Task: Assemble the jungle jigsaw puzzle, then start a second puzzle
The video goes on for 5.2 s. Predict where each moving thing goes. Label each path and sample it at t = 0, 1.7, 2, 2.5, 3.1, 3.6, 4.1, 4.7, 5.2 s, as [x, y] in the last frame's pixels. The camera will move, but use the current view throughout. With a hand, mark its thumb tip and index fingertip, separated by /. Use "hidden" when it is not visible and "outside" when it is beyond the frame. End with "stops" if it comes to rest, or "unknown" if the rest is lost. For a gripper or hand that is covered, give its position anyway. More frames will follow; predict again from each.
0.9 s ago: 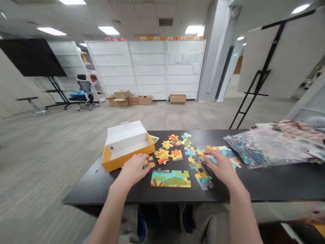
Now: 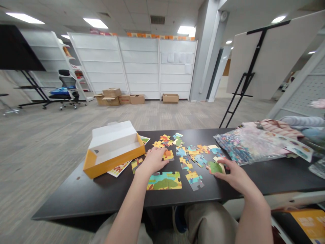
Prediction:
green puzzle piece with cream edge: [215, 167] [196, 137] [193, 138] stops
orange and yellow puzzle piece with gray edge: [169, 155] [168, 159] [170, 159] [182, 163] [171, 161] [168, 161] [167, 156] [194, 160] [219, 175]
green, cream and pink puzzle piece: hidden [209, 164] [209, 164] [210, 162] [211, 163] [178, 139] [181, 150] stops
left hand: [168, 160]/[168, 152] [169, 164]/[168, 152] [170, 164]/[169, 150] [184, 170]/[181, 152] [173, 165]/[171, 149] [169, 168]/[169, 151] [168, 162]/[165, 148] [184, 175]/[183, 153] [176, 180]/[174, 167]
right hand: [216, 172]/[217, 163] [198, 133]/[196, 133] [194, 136]/[192, 134] [210, 166]/[209, 160] [214, 161]/[214, 161] [182, 143]/[180, 135] [184, 149]/[181, 147] [193, 153]/[191, 153] [213, 165]/[213, 163]

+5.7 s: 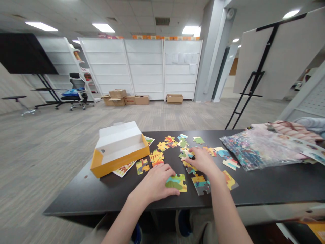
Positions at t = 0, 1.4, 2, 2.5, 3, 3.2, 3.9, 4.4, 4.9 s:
green, cream and pink puzzle piece: [186, 155] [178, 167] [178, 176] [176, 165] [173, 164] stops
blue puzzle piece: [203, 161] [203, 161] [203, 161] [203, 161] [203, 161] [203, 161] [204, 160] [207, 159] [216, 160]
left hand: [180, 196]/[175, 178] [172, 197]/[169, 183] [166, 196]/[162, 182] [168, 193]/[162, 182] [172, 194]/[167, 183] [172, 194]/[167, 183] [174, 194]/[169, 183] [173, 193]/[168, 183] [170, 191]/[164, 183]
right hand: [185, 158]/[188, 153] [179, 167]/[178, 164] [179, 176]/[176, 171] [177, 163]/[175, 160] [173, 162]/[171, 160] [179, 157]/[177, 156] [201, 160]/[202, 154] [208, 167]/[208, 157] [214, 165]/[216, 157]

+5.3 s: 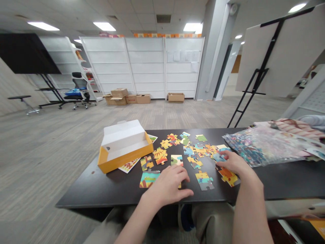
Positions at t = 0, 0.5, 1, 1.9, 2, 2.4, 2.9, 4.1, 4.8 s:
assembled turquoise and green puzzle strip: [153, 180] [153, 180] [153, 180] [153, 180] [153, 180] [153, 180] [161, 181] [175, 180] [187, 185]
yellow, turquoise and gray puzzle piece: [205, 180] [205, 180] [207, 181] [189, 150] [191, 149] [191, 149] [190, 150] stops
left hand: [193, 195]/[189, 185] [205, 189]/[200, 178] [209, 192]/[203, 180] [175, 161]/[175, 153] [162, 158]/[162, 155] [143, 168]/[143, 162] [145, 167]/[146, 163] [163, 187]/[161, 173] [174, 192]/[171, 179]
right hand: [217, 162]/[219, 155] [211, 153]/[214, 151] [204, 151]/[203, 150] [192, 154]/[195, 151] [195, 151]/[197, 150] [198, 151]/[197, 150] [170, 176]/[169, 167] [194, 153]/[198, 148] [192, 150]/[195, 150]

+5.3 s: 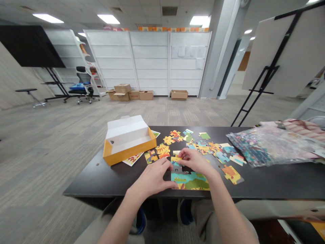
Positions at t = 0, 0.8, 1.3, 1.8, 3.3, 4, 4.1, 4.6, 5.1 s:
green, cream and pink puzzle piece: [177, 154] [178, 153] [185, 148] stops
orange sunburst puzzle piece: [163, 151] [163, 151] [163, 151] [163, 151] [156, 167] [157, 177] stops
yellow and brown puzzle piece: [151, 157] [151, 157] [151, 157] [151, 157] [151, 157] [153, 155] [152, 155] [165, 155] [174, 153]
left hand: [177, 187]/[172, 172] [177, 189]/[176, 173] [177, 190]/[176, 173] [176, 187]/[177, 171] [152, 174]/[150, 163] [151, 161]/[151, 153] [152, 160]/[151, 153] [164, 162]/[161, 151] [172, 158]/[173, 152]
right hand: [179, 163]/[180, 159] [182, 158]/[179, 159] [179, 161]/[178, 159] [179, 167]/[175, 161] [179, 171]/[176, 162] [179, 170]/[177, 163] [179, 170]/[176, 162] [179, 171]/[176, 162] [180, 164]/[178, 154]

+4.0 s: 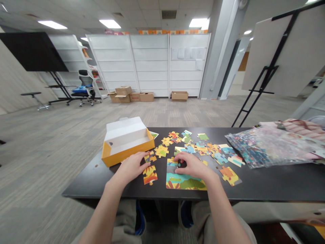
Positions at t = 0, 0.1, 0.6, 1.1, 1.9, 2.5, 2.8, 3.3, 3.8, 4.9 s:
yellow and brown puzzle piece: [150, 157] [150, 157] [163, 157] [172, 154] [172, 154] [171, 154] [169, 154] stops
left hand: [148, 162]/[149, 155] [149, 162]/[149, 154] [162, 163]/[159, 153] [170, 159]/[171, 153] [161, 158]/[163, 157] [176, 175]/[172, 162] [172, 175]/[171, 161] [179, 180]/[175, 162] [177, 180]/[175, 164] [177, 181]/[175, 165]
right hand: [177, 172]/[174, 164] [176, 172]/[174, 164] [176, 173]/[173, 164] [178, 165]/[176, 156] [175, 166]/[171, 160] [182, 161]/[180, 158] [192, 156]/[191, 155] [200, 154]/[200, 154] [202, 169]/[201, 157] [198, 167]/[195, 158]

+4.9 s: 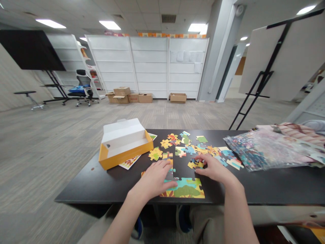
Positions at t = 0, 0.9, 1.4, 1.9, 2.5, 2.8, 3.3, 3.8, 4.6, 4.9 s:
yellow and lime puzzle piece: [155, 154] [155, 154] [155, 154] [155, 154] [157, 153] [156, 153] [184, 169] [209, 182] [209, 188] [209, 187]
red and orange puzzle piece: [172, 137] [172, 137] [172, 137] [172, 136] [201, 152] [207, 163] stops
left hand: [176, 185]/[174, 168] [176, 185]/[173, 169] [168, 168]/[171, 169] [156, 153]/[158, 155] [157, 158]/[152, 157] [155, 158]/[151, 154] [175, 175]/[181, 161] [200, 212]/[197, 187] [200, 198]/[202, 192] [203, 199]/[201, 192]
right hand: [197, 170]/[194, 160] [198, 169]/[196, 161] [175, 141]/[177, 141] [172, 140]/[173, 137] [203, 148]/[201, 147] [208, 156]/[204, 157] [188, 156]/[187, 156] [205, 173]/[209, 173] [216, 169]/[218, 171] [228, 174]/[233, 172]

